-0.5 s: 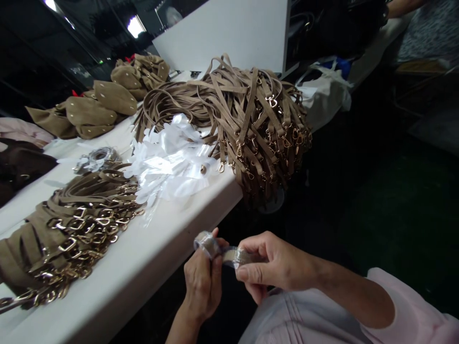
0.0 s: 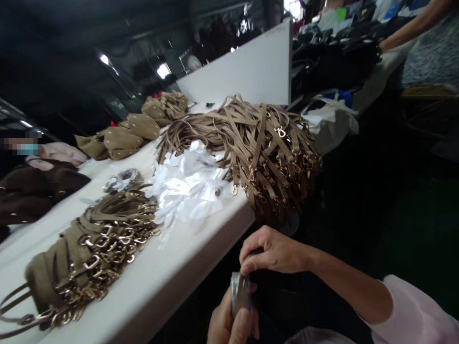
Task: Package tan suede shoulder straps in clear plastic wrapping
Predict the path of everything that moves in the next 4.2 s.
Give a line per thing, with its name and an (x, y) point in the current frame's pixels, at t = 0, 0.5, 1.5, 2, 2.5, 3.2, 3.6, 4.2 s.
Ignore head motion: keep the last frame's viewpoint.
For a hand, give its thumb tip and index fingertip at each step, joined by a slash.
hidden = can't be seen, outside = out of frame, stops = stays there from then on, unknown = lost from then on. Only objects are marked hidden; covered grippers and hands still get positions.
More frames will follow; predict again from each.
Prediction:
tan strap coiled in clear plastic: (240, 291) (201, 276) (250, 283) (268, 314) (233, 298) (242, 280) (254, 290) (269, 320)
right hand: (238, 272)/(240, 271) (226, 264)/(214, 273) (253, 243)/(246, 243) (266, 251)/(254, 252) (250, 291)/(238, 277) (256, 291)/(258, 291) (263, 322)/(266, 319) outside/(261, 297)

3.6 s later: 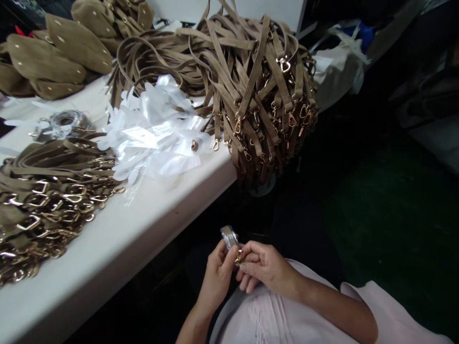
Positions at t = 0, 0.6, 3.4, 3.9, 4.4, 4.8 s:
tan strap coiled in clear plastic: (231, 241) (242, 261) hidden (188, 258) (187, 255) (194, 257)
white serrated plastic tie: hidden hidden (49, 104) (210, 218) (220, 244) (213, 244)
left hand: (237, 244)/(241, 243) (246, 267)/(254, 263) unknown
right hand: (238, 265)/(240, 262) (248, 278)/(237, 244) outside/(24, 70) (213, 204)/(218, 199) (225, 238)/(232, 237) (214, 242)/(218, 240)

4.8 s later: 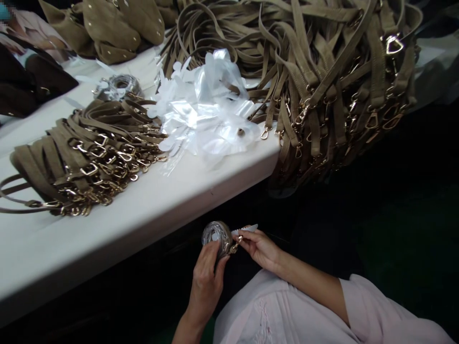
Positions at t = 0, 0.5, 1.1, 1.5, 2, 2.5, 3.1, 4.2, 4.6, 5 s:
tan strap coiled in clear plastic: (217, 239) (218, 239) (228, 240) (231, 241) (226, 237) (210, 237) (212, 239) stops
white serrated plastic tie: (237, 232) (239, 231) (244, 231) (248, 235) (246, 238) (232, 249) (222, 247) (221, 244) (215, 241) (218, 241)
left hand: (223, 256)/(222, 242) (226, 256)/(224, 243) (233, 257)/(235, 244) (235, 257)/(217, 233) (232, 255)/(225, 245) (216, 253)/(214, 246) (218, 255)/(221, 248) (213, 240)/(219, 240) (210, 237)/(215, 239) (214, 240)/(218, 236)
right hand: (239, 231)/(242, 230) (238, 235)/(237, 229) (236, 240)/(238, 240) (242, 244)/(242, 240) (248, 241)/(240, 234) (244, 260)/(238, 257) (221, 242)/(215, 246) (218, 243)/(212, 243) (216, 241)/(220, 244) (216, 240)/(221, 241)

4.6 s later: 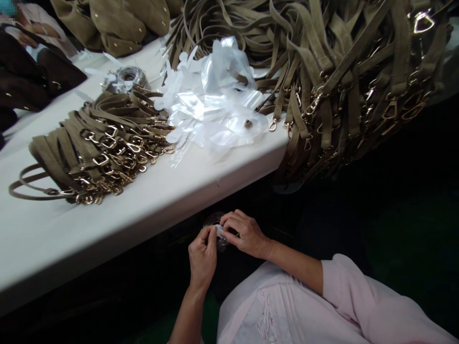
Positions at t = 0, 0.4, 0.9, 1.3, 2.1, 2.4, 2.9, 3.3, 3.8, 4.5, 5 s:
white serrated plastic tie: (221, 232) (223, 232) (222, 233) (221, 233) (219, 236) (218, 239) (217, 237) (217, 237) (221, 239) (218, 237) (230, 233)
left hand: (216, 228)/(220, 230) (220, 231)/(223, 228) (219, 234)/(222, 232) (219, 235)/(223, 233) (213, 238)/(217, 239) (219, 237)/(217, 239) (216, 237)/(215, 240) (215, 236)/(214, 238) (219, 239)/(219, 241) (212, 231)/(208, 234) (235, 245)/(238, 248)
right hand: (222, 232)/(226, 235) (222, 231)/(227, 232) (220, 230)/(220, 231) (222, 232)/(222, 230) (220, 234)/(222, 236) (220, 236)/(220, 238) (220, 243)/(219, 244) (221, 236)/(224, 242) (224, 237)/(227, 244) (226, 236)/(228, 238) (233, 223)/(234, 234)

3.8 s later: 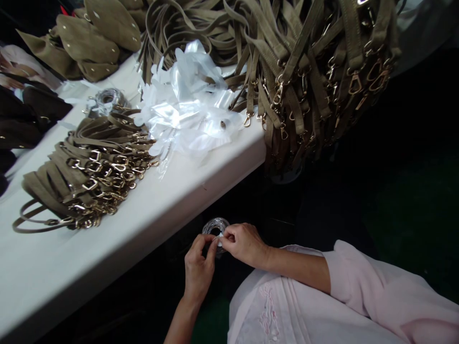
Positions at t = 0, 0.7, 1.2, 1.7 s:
white serrated plastic tie: (218, 240) (214, 239) (226, 233) (224, 232)
left hand: (216, 241)/(216, 242) (207, 234)/(204, 238) (230, 244)/(234, 247) (211, 231)/(209, 237)
right hand: (221, 238)/(225, 244) (223, 237)/(225, 238) (229, 223)/(232, 233) (232, 238)/(234, 233)

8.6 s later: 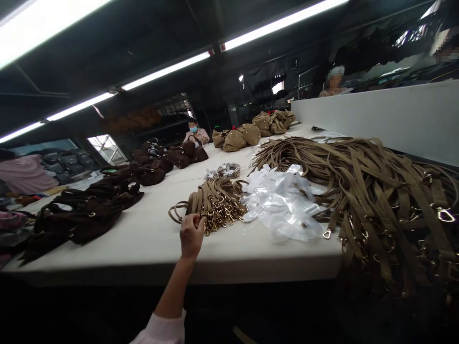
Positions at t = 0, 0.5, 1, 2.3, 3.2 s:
short tan suede buckle strap: hidden (198, 199) (276, 290) outside outside
left hand: (204, 220)/(201, 220) (206, 211)/(206, 209) (264, 313)/(277, 279) outside (315, 324)/(326, 336)

